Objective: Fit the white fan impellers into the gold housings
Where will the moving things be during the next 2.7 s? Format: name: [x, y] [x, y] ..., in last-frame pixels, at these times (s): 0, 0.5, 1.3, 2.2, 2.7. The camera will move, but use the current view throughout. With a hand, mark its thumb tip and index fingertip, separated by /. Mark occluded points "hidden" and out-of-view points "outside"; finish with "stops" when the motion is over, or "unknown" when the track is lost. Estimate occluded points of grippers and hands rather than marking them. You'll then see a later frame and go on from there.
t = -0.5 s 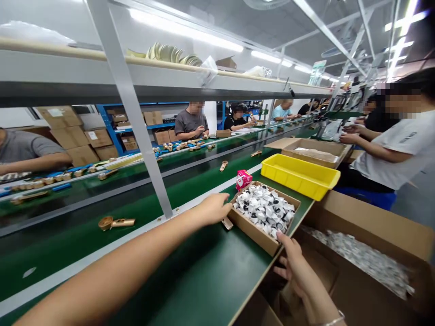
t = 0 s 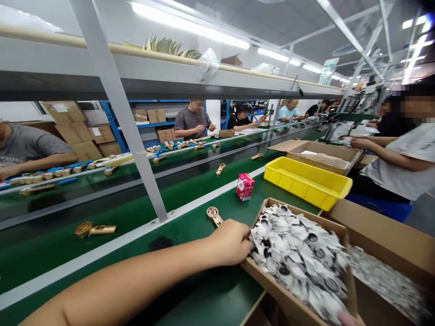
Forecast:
shallow cardboard box: [299, 263] [132, 279] outside outside hidden
pile of white impellers: [299, 254] [129, 265] outside outside outside
left hand: [251, 242]/[247, 246] outside outside unknown
right hand: [327, 290]/[316, 260] [156, 274]/[159, 251] outside outside unknown

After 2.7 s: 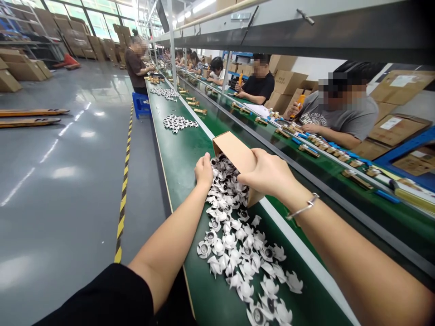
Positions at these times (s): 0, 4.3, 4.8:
pile of white impellers: [237, 235] [224, 211] [224, 211]
left hand: [213, 157]/[210, 156] outside outside

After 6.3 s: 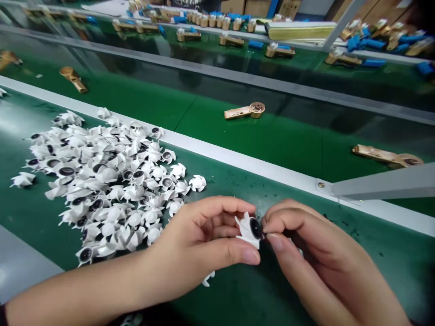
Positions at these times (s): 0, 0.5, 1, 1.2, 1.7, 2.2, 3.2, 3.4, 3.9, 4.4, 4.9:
white fan impeller: [249, 230] [244, 233] [216, 184] [202, 178] [213, 202] [215, 211] hidden hidden hidden hidden hidden
gold fan housing: [245, 111] [245, 111] [245, 111] [199, 96] [241, 204] [217, 224] [231, 133] stops
white fan impeller: hidden hidden hidden hidden hidden hidden [218, 217] [220, 214] [232, 239] [234, 234] [218, 205]
gold fan housing: [387, 158] [387, 158] [387, 158] [387, 158] [387, 158] [387, 158] [387, 158] [387, 158] [387, 158] [387, 158] [244, 118]
left hand: [262, 259]/[261, 215] [259, 265]/[256, 215] [220, 188]/[222, 167] [211, 189]/[210, 158] [230, 237]/[221, 187] [228, 240]/[224, 208] [217, 224]/[216, 214] [219, 221]/[218, 213] [234, 253]/[234, 233] [238, 253]/[234, 230] [230, 225]/[222, 201]
right hand: [270, 233]/[268, 241] [262, 237]/[252, 237] [226, 106]/[231, 84] [225, 111]/[227, 90] [253, 225]/[247, 172] [249, 240]/[227, 196] [273, 231]/[268, 226] [272, 229]/[271, 231] [244, 233]/[241, 237] [256, 253]/[237, 245] [251, 125]/[257, 114]

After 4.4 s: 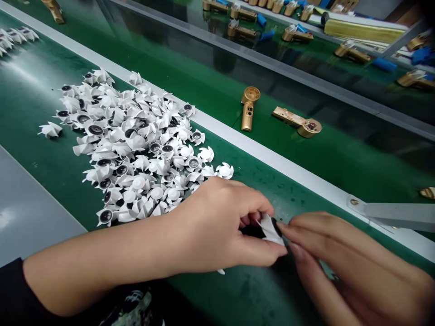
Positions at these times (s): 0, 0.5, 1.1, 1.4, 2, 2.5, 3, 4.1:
white fan impeller: [272, 230] [266, 196] [282, 202] [278, 202] [301, 162] hidden hidden hidden
gold fan housing: [298, 121] [285, 113] [320, 206] [311, 206] [319, 176] [291, 141] stops
white fan impeller: hidden hidden hidden hidden hidden [232, 181] [260, 197] [292, 233]
left hand: [277, 250]/[273, 226] [281, 220]/[271, 193] [295, 231]/[311, 187] [282, 223]/[302, 184] [262, 191]/[256, 134] [234, 185]/[234, 176] [267, 210]/[272, 187] [323, 276]/[298, 216]
right hand: [295, 255]/[278, 242] [290, 122]/[299, 111] [308, 230]/[312, 174] [302, 232]/[307, 173] [317, 172]/[319, 140] [318, 209]/[313, 203] [305, 246]/[297, 258] [316, 251]/[303, 245]

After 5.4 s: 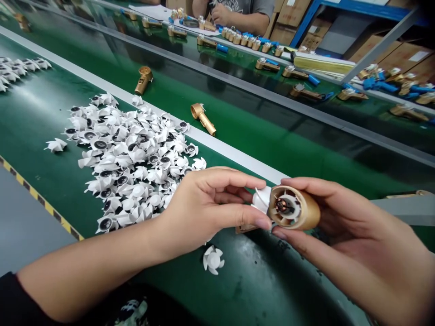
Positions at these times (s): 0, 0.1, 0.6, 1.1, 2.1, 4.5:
gold fan housing: [292, 208] [289, 211] [272, 215] [306, 162] [240, 111] [240, 111]
white fan impeller: hidden hidden hidden hidden [241, 204] [254, 194]
left hand: [272, 229]/[267, 191] [273, 232]/[270, 192] [274, 235]/[269, 204] [238, 194]/[213, 185] [247, 217]/[248, 200] [270, 225]/[262, 180]
right hand: [277, 229]/[281, 184] [277, 229]/[280, 184] [276, 231]/[271, 183] [300, 144]/[312, 155] [267, 266]/[256, 267] unknown

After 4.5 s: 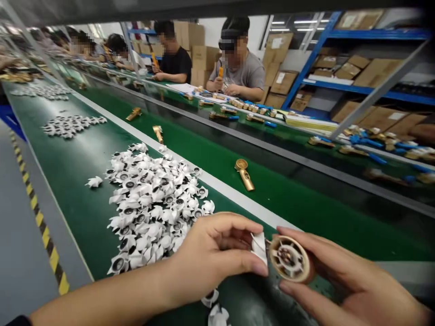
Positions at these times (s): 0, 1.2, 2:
gold fan housing: hidden [303, 225] [297, 204]

